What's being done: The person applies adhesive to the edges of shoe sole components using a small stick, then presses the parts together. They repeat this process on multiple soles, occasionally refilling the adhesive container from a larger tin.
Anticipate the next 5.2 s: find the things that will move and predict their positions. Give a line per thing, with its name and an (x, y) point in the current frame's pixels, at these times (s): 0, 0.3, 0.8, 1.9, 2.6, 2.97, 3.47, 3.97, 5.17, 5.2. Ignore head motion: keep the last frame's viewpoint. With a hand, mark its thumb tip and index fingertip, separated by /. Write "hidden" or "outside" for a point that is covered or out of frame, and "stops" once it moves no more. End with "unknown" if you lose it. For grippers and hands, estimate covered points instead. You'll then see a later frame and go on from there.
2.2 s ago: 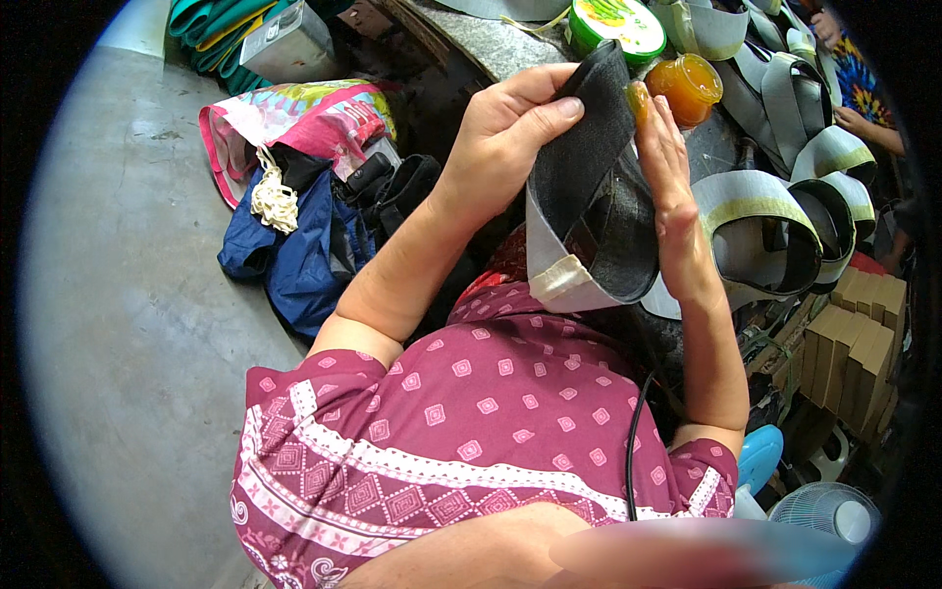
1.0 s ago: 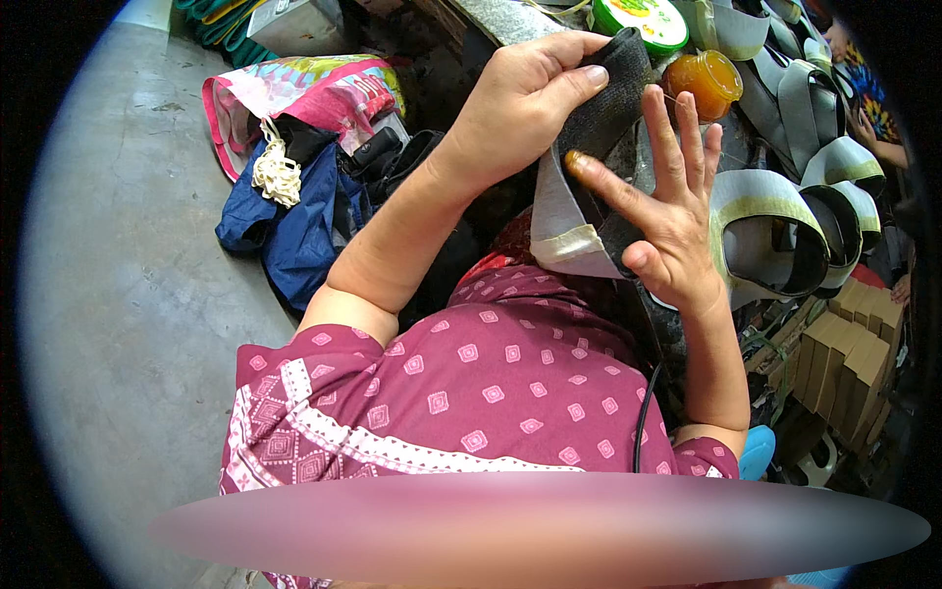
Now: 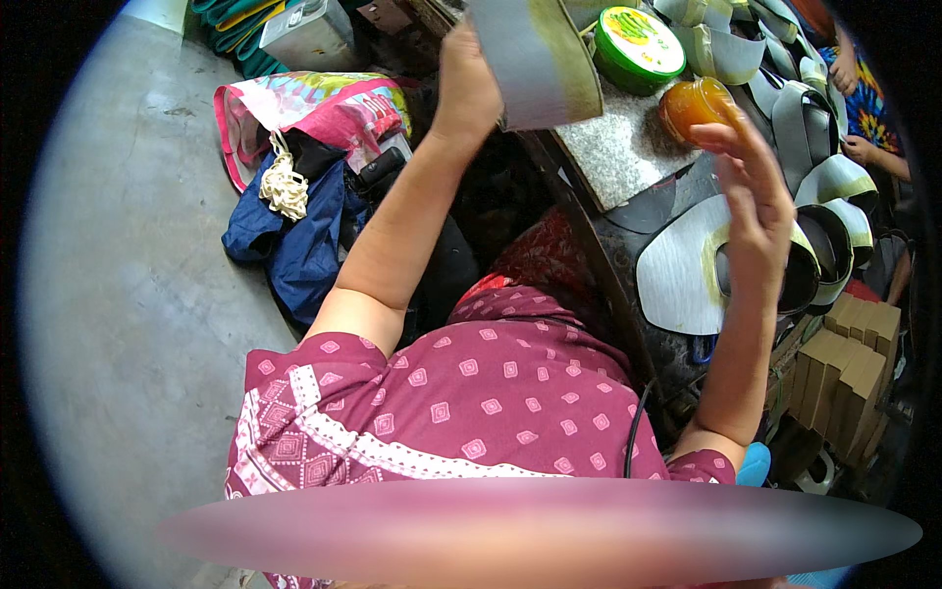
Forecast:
grey shoe upper with black lining: (537, 62) (616, 111) (666, 142) (754, 150) (713, 5) outside outside outside outside outside
left hand: (497, 25)/(517, 14) (610, 107)/(623, 68) (652, 103)/(668, 79) (593, 29)/(623, 15) outside unknown
right hand: (719, 153)/(718, 98) (690, 163)/(666, 107) (692, 189)/(656, 144) (786, 339)/(830, 325) (780, 334)/(824, 322) (797, 343)/(838, 336) (805, 341)/(843, 335) (797, 367)/(841, 363) (797, 381)/(841, 374) (798, 380)/(842, 374)

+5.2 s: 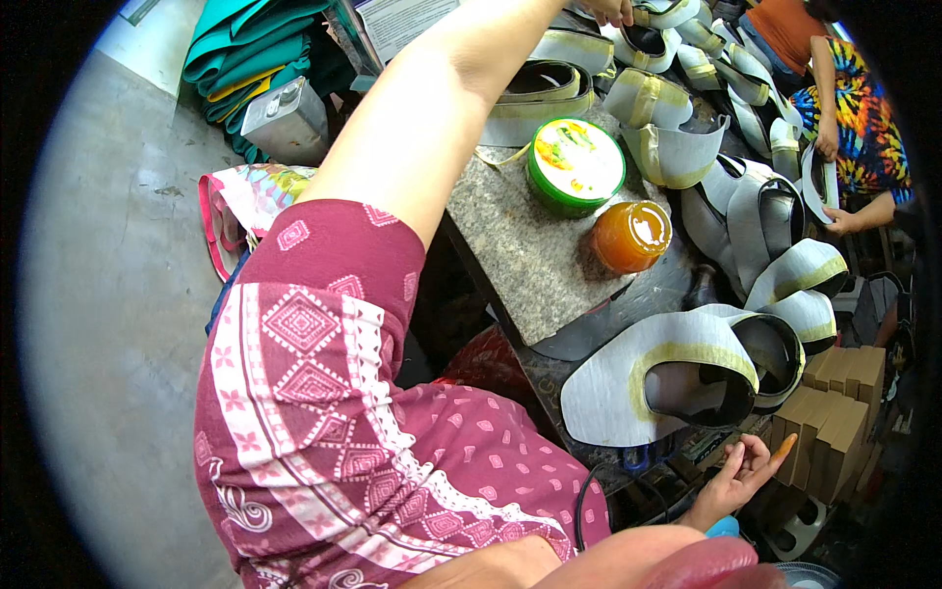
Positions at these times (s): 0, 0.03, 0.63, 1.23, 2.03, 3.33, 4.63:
grey shoe upper with black lining: (536, 97) (536, 97) (536, 97) (536, 97) (536, 97) (475, 83) (404, 86)
green tub with white lid: (575, 166) (575, 166) (575, 166) (575, 166) (578, 159) (593, 157) (593, 157)
left hand: (603, 43)/(608, 43) (604, 42)/(608, 43) (458, 86)/(456, 71) (517, 116)/(511, 82) (559, 199)/(540, 167) (560, 115)/(557, 96) (368, 38)/(348, 11)
right hand: (740, 450)/(788, 440) (741, 450)/(788, 440) (747, 432)/(791, 421) (730, 357)/(788, 313) (703, 229)/(673, 198) (641, 259)/(720, 189) (657, 272)/(703, 212)

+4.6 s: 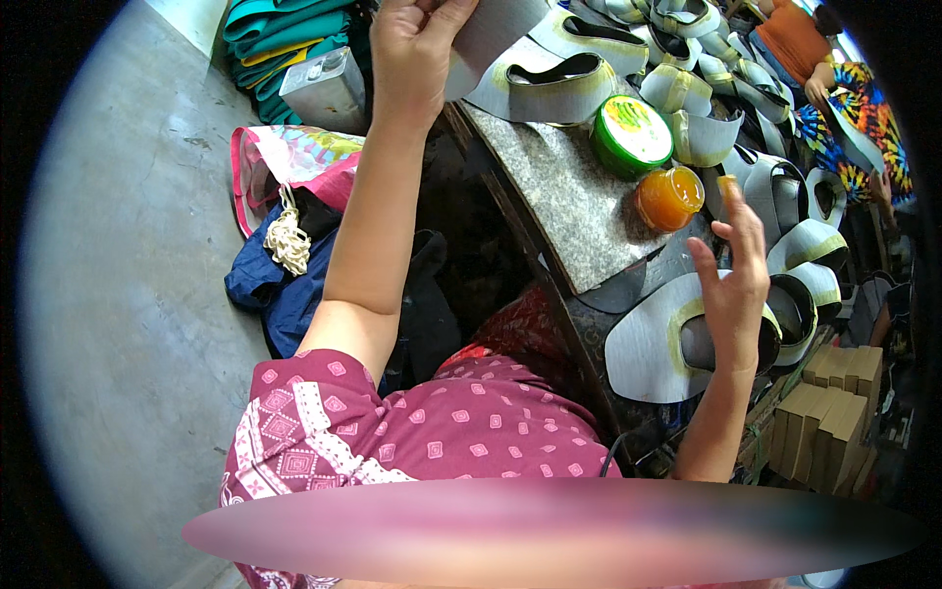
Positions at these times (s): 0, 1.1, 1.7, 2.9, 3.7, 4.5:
grey shoe upper with black lining: (493, 37) (596, 284) (481, 190) (523, 217) (552, 212) (539, 204)
left hand: outside (605, 238)/(604, 217) (557, 208)/(581, 164) (608, 195)/(628, 155) (615, 203)/(640, 169) (584, 172)/(595, 142)
right hand: (693, 235)/(733, 179) (644, 229)/(719, 141) (643, 258)/(631, 214) (609, 303)/(582, 269) (632, 259)/(620, 215) (635, 269)/(627, 208)

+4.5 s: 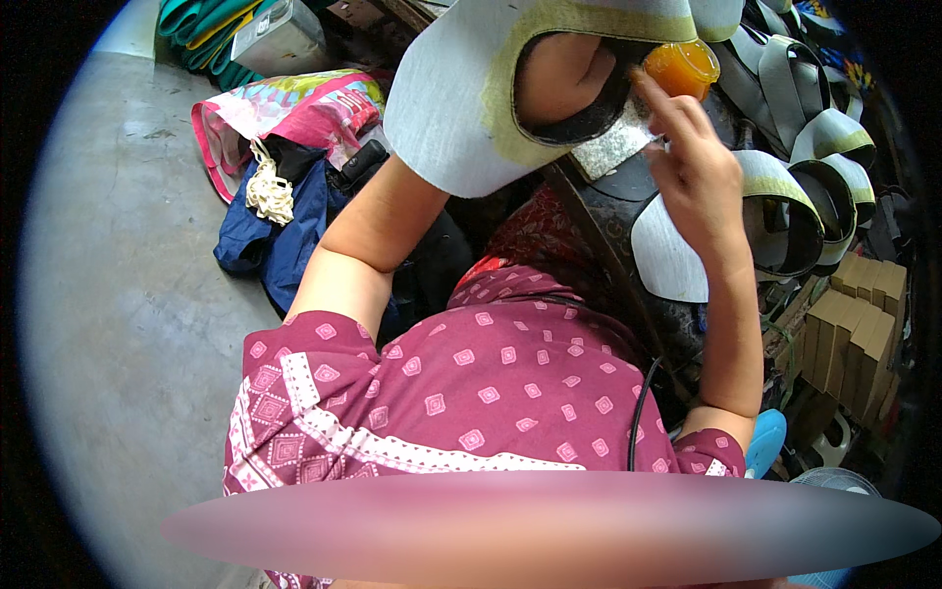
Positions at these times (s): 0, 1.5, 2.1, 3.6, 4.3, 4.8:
grey shoe upper with black lining: (523, 81) (512, 110) (622, 164) (570, 137) (587, 133) (585, 139)
left hand: (573, 42)/(578, 9) (603, 61)/(649, 52) (564, 107)/(550, 74) (557, 56)/(544, 59) (581, 54)/(596, 72) (590, 58)/(609, 80)
right hand: (653, 150)/(632, 80) (775, 106)/(796, 59) (731, 95)/(783, 45) (784, 96)/(799, 58) (624, 170)/(611, 102) (629, 154)/(612, 86)

